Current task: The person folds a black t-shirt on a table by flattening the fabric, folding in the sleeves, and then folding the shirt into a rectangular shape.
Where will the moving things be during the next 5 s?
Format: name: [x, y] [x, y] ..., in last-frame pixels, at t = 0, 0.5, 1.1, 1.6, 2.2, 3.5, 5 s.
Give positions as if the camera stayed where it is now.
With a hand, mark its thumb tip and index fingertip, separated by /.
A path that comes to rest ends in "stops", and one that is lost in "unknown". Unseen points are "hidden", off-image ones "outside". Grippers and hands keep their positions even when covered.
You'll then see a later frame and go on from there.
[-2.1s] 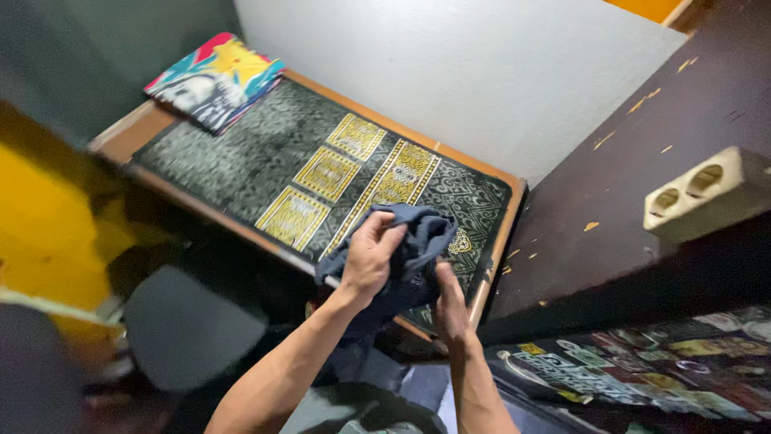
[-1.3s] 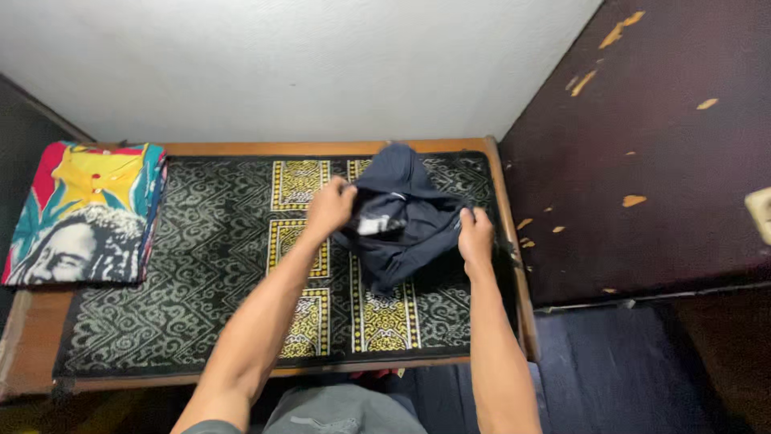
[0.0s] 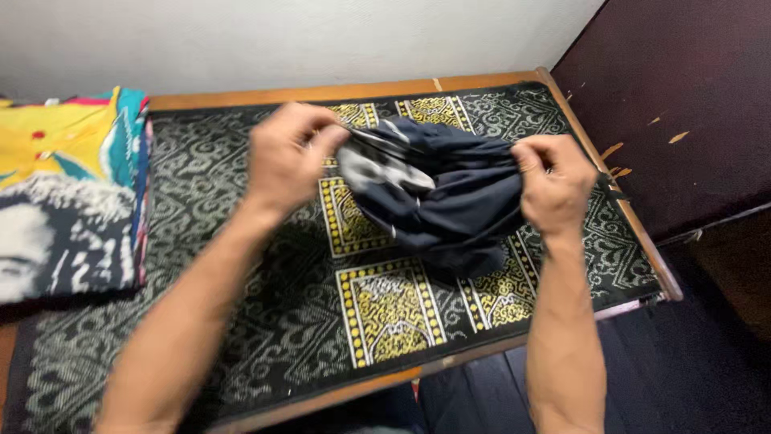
black t-shirt: [436, 193] [384, 266] [382, 250] [381, 258] [385, 257] [381, 253] [453, 210]
left hand: [340, 131]/[335, 123] [316, 220]/[321, 208] [327, 195]/[320, 190] [313, 220]/[314, 209] [284, 247]/[283, 245] [262, 222]/[265, 212] [438, 233]/[434, 210]
right hand: [517, 145]/[523, 146] [426, 214]/[429, 205] [469, 181]/[477, 177] [442, 205]/[451, 187] [493, 260]/[490, 255] [507, 241]/[514, 225] [418, 325]/[426, 295]

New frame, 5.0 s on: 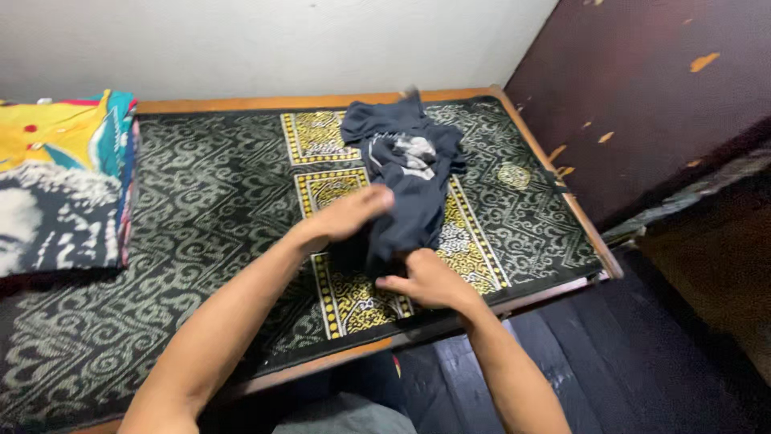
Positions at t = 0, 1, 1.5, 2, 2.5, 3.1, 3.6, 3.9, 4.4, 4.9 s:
black t-shirt: [404, 181] [261, 198] [255, 197] [283, 209] [279, 210] [263, 215] [261, 217] [259, 215] [249, 218] [286, 229]
left hand: [392, 203]/[389, 186] [295, 239]/[271, 213] [305, 221]/[300, 215] [234, 228]/[229, 220] [353, 220]/[347, 205] [329, 170]/[321, 161] [352, 211]/[349, 208] [318, 171]/[315, 171] [338, 211]/[333, 212] [318, 162]/[321, 158]
right hand: [380, 284]/[386, 259] [359, 192]/[377, 134] [403, 153]/[407, 154] [455, 164]/[454, 155] [413, 192]/[412, 196] [403, 154]/[407, 145] [379, 229]/[370, 206] [387, 216]/[387, 208] [355, 227]/[360, 212] [436, 179]/[438, 180]

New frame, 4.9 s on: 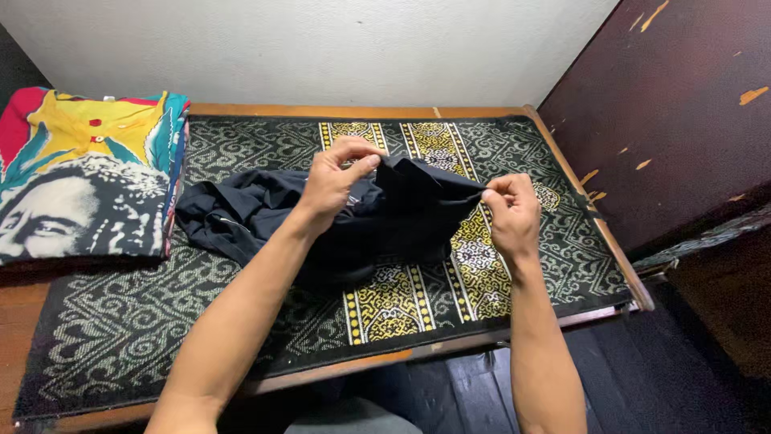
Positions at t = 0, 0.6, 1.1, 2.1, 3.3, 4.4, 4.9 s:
black t-shirt: [337, 223] [334, 209] [327, 210] [330, 212] [336, 214] [353, 183] [359, 174]
left hand: [378, 162]/[381, 158] [430, 196]/[444, 189] [440, 175]/[437, 168] [418, 182]/[412, 179] [299, 271]/[288, 239] [421, 247]/[413, 226] [352, 201]/[346, 200]
right hand: [490, 193]/[491, 193] [487, 217]/[486, 216] [478, 202]/[484, 203] [476, 208]/[469, 215] [454, 230]/[464, 216] [476, 211]/[490, 203] [482, 206]/[483, 193]

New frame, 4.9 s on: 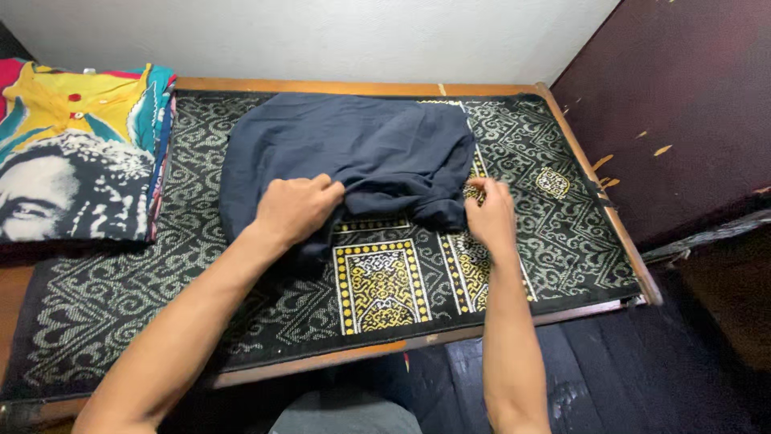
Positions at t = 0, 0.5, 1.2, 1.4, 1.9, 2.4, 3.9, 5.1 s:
black t-shirt: [343, 166] [332, 171] [341, 175] [340, 179] [341, 179] [346, 188] [349, 195] [339, 192]
left hand: [335, 197]/[330, 195] [400, 202]/[402, 196] [411, 178]/[409, 181] [407, 202]/[406, 201] [399, 212]/[402, 203] [433, 288]/[439, 274] [462, 229]/[457, 220] [430, 174]/[429, 169]
right hand: [473, 199]/[475, 186] [437, 221]/[451, 212] [454, 202]/[490, 170] [484, 192]/[487, 182] [501, 199]/[503, 202] [477, 215]/[487, 200] [500, 221]/[502, 216] [498, 251]/[494, 248]

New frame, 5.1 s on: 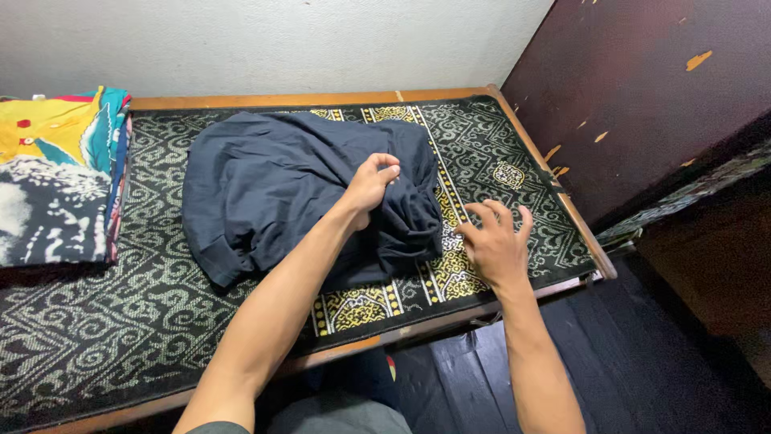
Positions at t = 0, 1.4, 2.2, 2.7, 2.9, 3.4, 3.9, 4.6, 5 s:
black t-shirt: [311, 195] [308, 198] [303, 200] [303, 206] [304, 204] [306, 210] [316, 209] [339, 225] [340, 212]
left hand: [397, 170]/[396, 166] [427, 188]/[435, 202] [414, 209]/[417, 217] [418, 236]/[416, 220] [413, 227]/[405, 215] [447, 231]/[443, 221] [437, 248]/[440, 236] [445, 409]/[453, 392] [451, 255]/[455, 256]
right hand: [465, 236]/[461, 233] [467, 205]/[479, 188] [454, 236]/[461, 204] [473, 249]/[476, 222] [471, 270]/[478, 243] [467, 269]/[487, 244] [533, 260]/[531, 242] [518, 383]/[512, 370] [480, 271]/[488, 269]

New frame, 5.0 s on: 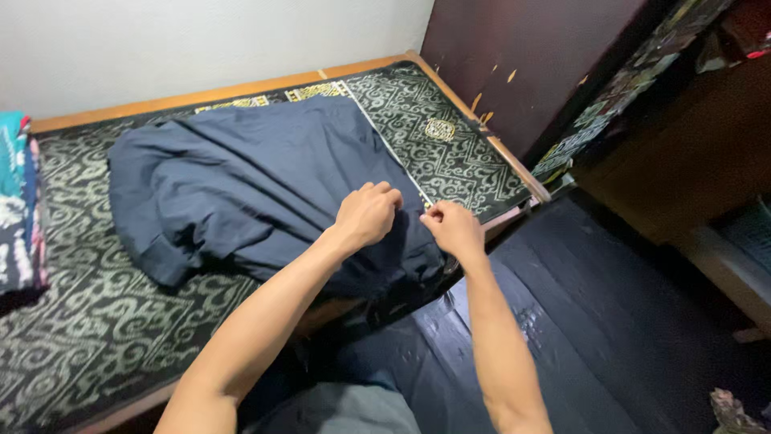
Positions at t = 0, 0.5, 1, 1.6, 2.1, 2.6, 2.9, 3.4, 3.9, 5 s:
black t-shirt: [277, 193] [266, 195] [267, 196] [267, 193] [278, 187] [282, 191] [297, 193] [315, 188] [330, 183] [323, 184]
left hand: [391, 206]/[395, 207] [411, 191]/[398, 168] [392, 184]/[387, 181] [426, 157]/[421, 156] [437, 154]/[438, 152] [433, 159]/[436, 156] [490, 142]/[493, 132] [455, 205]/[460, 196] [238, 244]/[213, 243] [212, 254]/[188, 217]
right hand: [423, 216]/[431, 214] [441, 212]/[446, 216] [439, 221]/[450, 215] [438, 231]/[459, 218] [434, 208]/[439, 206] [468, 211]/[472, 217] [499, 203]/[498, 213] [495, 196]/[507, 196] [265, 245]/[267, 226] [336, 215]/[342, 204]

